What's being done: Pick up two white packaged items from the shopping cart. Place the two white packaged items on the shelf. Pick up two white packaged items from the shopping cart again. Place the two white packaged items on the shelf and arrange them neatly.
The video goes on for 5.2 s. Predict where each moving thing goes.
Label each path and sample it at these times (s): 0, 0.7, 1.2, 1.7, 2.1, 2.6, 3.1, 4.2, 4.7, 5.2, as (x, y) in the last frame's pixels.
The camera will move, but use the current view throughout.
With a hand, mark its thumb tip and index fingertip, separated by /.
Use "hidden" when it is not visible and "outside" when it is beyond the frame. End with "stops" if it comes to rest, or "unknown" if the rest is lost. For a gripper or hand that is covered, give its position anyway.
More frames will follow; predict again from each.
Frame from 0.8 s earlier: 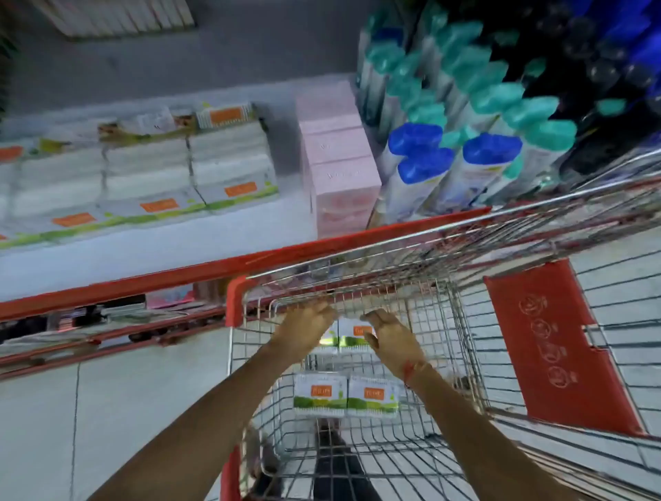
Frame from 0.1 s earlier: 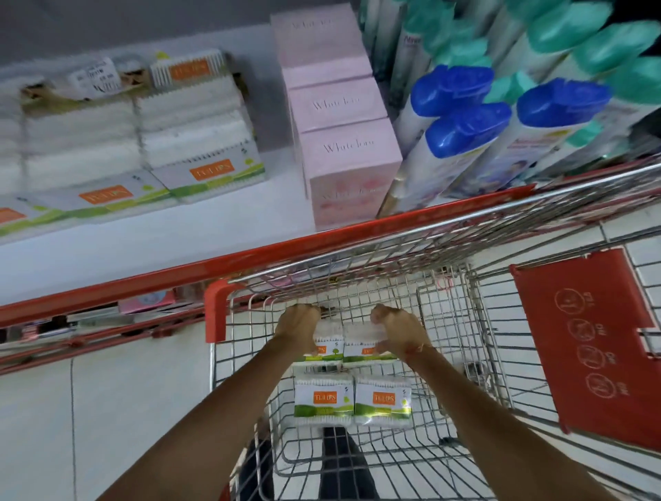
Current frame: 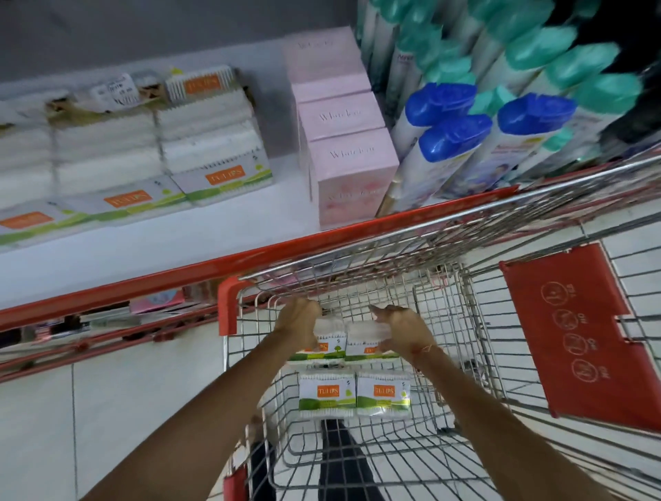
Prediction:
white cotton swab pack: (321, 344) (113, 317) outside outside outside stops
white cotton swab pack: (369, 342) (262, 298) (56, 254) (45, 265) stops
white cotton swab pack: (326, 394) (326, 394) (326, 394) (326, 394) (326, 394) (326, 394) (338, 392) (234, 345) (118, 223) (143, 238)
white cotton swab pack: (383, 394) (383, 394) (383, 394) (383, 394) (383, 394) (383, 394) (376, 394) (345, 324) (223, 201) (227, 222)
left hand: (320, 348)/(316, 323) (101, 340)/(121, 257) outside outside outside (311, 364)/(308, 352) (332, 410)/(334, 355) (247, 380)/(248, 304) (127, 248)/(111, 176) (148, 258)/(140, 189)
right hand: (375, 350)/(372, 309) (239, 328)/(241, 249) (7, 276)/(3, 208) outside/(9, 231) (31, 280)/(40, 250) (335, 367)/(343, 340) (384, 406)/(390, 352) (355, 353)/(356, 293) (236, 223)/(225, 160) (242, 238)/(227, 181)

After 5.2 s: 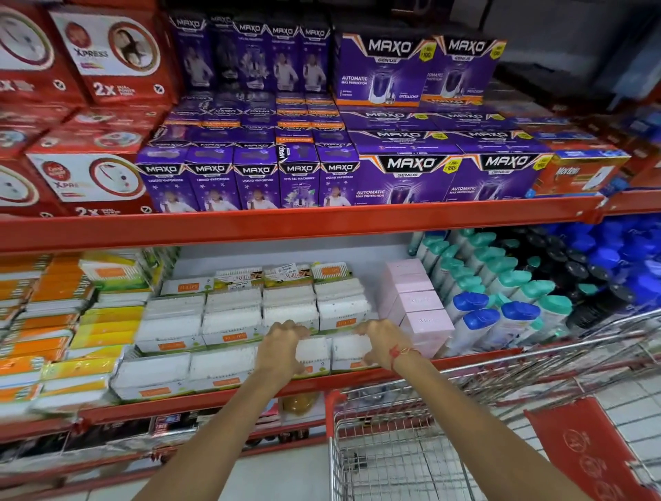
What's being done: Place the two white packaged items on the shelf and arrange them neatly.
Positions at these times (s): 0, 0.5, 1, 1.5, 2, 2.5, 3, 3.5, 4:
white cotton swab pack: (152, 377) (152, 377) (159, 364) (163, 356) (163, 358) (163, 358) (163, 358) (175, 354) (173, 355)
white cotton swab pack: (223, 369) (223, 369) (231, 356) (232, 347) (229, 349) stops
white cotton swab pack: (308, 355) (292, 360) (292, 360) (292, 360) (293, 359) (294, 347) (292, 339) (299, 338) (299, 338)
white cotton swab pack: (352, 351) (359, 352) (359, 352) (359, 352) (359, 351) (350, 339) (347, 332) stops
left hand: (309, 368)/(309, 327) (170, 385)/(176, 395) (156, 361)/(162, 373) (164, 352)/(168, 364) (284, 357)/(288, 387) (295, 339)/(292, 350) (298, 335)/(294, 355) (194, 377)/(188, 293) (198, 374)/(189, 302)
right hand: (364, 362)/(354, 328) (241, 374)/(242, 384) (223, 352)/(229, 356) (223, 344)/(232, 350) (312, 353)/(313, 377) (349, 333)/(349, 344) (349, 324)/(354, 349) (216, 368)/(218, 291) (207, 365)/(222, 290)

